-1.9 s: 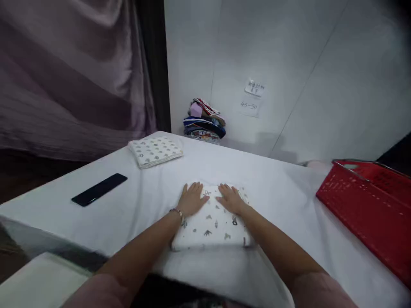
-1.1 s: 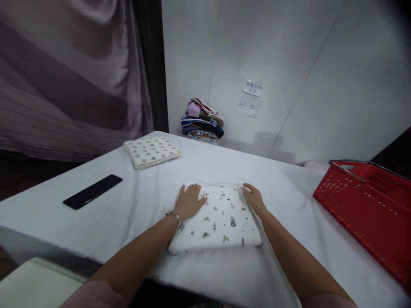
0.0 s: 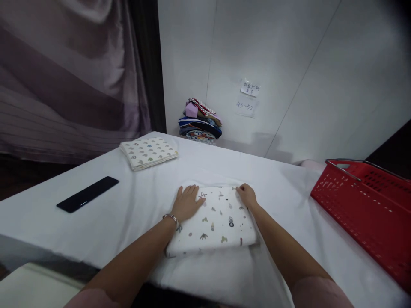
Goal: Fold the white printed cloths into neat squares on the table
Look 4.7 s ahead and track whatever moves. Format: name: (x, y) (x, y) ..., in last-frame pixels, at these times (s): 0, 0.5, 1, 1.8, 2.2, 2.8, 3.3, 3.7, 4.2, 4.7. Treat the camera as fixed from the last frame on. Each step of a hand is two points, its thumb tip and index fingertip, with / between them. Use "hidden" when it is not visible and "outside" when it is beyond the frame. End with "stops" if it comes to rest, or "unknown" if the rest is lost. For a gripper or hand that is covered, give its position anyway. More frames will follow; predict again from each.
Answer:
white folded cloth with animal print: (213, 219) (213, 219) (213, 219) (213, 219) (213, 219) (213, 219) (213, 219) (213, 219) (213, 220) (203, 205)
left hand: (203, 198)/(199, 187) (203, 198)/(200, 188) (203, 198)/(200, 188) (203, 198)/(199, 188) (203, 198)/(200, 187) (183, 209)/(178, 204) (186, 212)/(178, 205) (188, 210)/(179, 200) (189, 212)/(180, 199) (179, 186)/(171, 177)

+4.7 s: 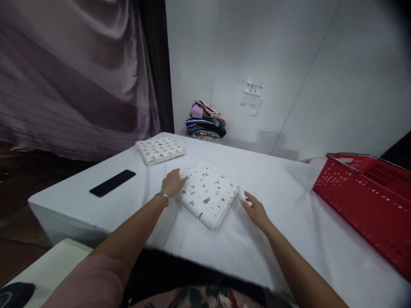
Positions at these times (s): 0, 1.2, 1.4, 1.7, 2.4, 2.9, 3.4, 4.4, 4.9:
left hand: (186, 177)/(179, 169) (209, 211)/(208, 208) (211, 217)/(210, 217) (210, 213)/(208, 219) (211, 216)/(210, 217) (211, 214)/(209, 218) (211, 216)/(209, 218) (212, 224)/(214, 218) (199, 229)/(200, 220)
right hand: (242, 200)/(243, 191) (233, 209)/(230, 203) (234, 213)/(230, 207) (236, 211)/(231, 207) (236, 212)/(231, 208) (235, 212)/(230, 208) (234, 212)/(229, 209) (237, 211)/(232, 208) (238, 213)/(232, 206)

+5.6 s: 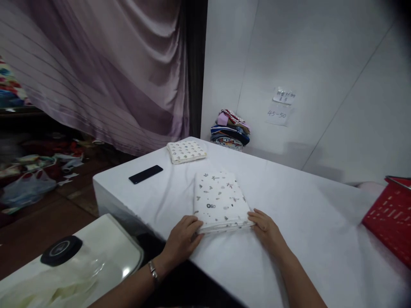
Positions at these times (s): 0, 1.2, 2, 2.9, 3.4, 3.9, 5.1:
left hand: (200, 233)/(204, 225) (206, 211)/(203, 211) (229, 175)/(234, 177) (232, 172)/(233, 175) (234, 173)/(235, 171) (233, 181)/(232, 176) (233, 211)/(234, 198)

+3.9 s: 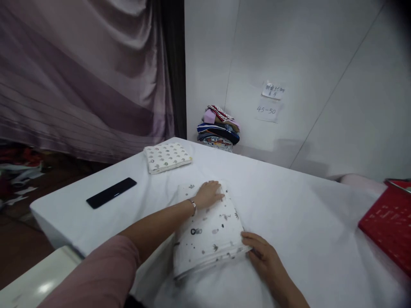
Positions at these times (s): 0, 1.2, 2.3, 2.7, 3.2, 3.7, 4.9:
left hand: (224, 194)/(222, 186) (225, 238)/(225, 217) (208, 265)/(212, 241) (191, 279)/(198, 256) (176, 282)/(182, 272) (174, 283)/(181, 278) (199, 253)/(202, 234)

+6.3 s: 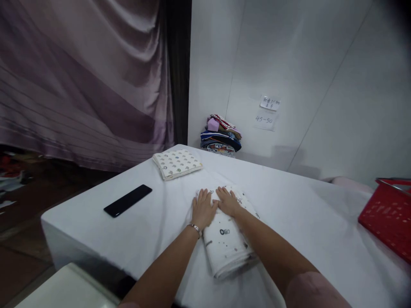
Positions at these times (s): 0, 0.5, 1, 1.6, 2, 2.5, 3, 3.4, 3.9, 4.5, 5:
left hand: (216, 201)/(211, 193) (219, 204)/(213, 194) (219, 204)/(213, 193) (232, 263)/(227, 237) (230, 271)/(230, 247) (228, 267)/(230, 246) (204, 260)/(215, 240) (211, 268)/(222, 250) (223, 269)/(229, 255) (226, 265)/(232, 255) (228, 244)/(227, 228)
right hand: (215, 201)/(216, 191) (227, 197)/(232, 188) (244, 219)/(244, 206) (256, 223)/(255, 212) (276, 236)/(270, 234) (269, 235)/(272, 244) (264, 252)/(267, 251) (250, 275)/(243, 246) (247, 283)/(237, 253) (241, 240)/(239, 218) (241, 226)/(243, 211)

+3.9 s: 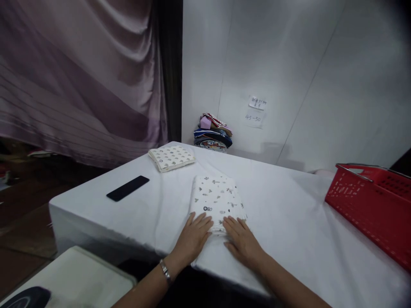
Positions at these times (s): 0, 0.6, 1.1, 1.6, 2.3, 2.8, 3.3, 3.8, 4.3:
white folded cloth with animal print: (217, 204) (217, 204) (217, 204) (217, 204) (216, 204) (214, 206) (208, 208) (208, 210) (224, 206)
left hand: (210, 233)/(215, 224) (212, 231)/(218, 224) (214, 215)/(214, 205) (214, 219)/(213, 207) (202, 207)/(195, 198) (199, 201)/(193, 192) (188, 203)/(185, 197) (188, 203)/(186, 197) (210, 188)/(213, 180)
right hand: (229, 243)/(221, 222) (225, 212)/(224, 197) (227, 205)/(230, 195) (221, 190)/(226, 182) (233, 211)/(236, 198) (235, 226)/(237, 210) (226, 194)/(228, 186) (224, 191)/(226, 185) (250, 209)/(254, 215)

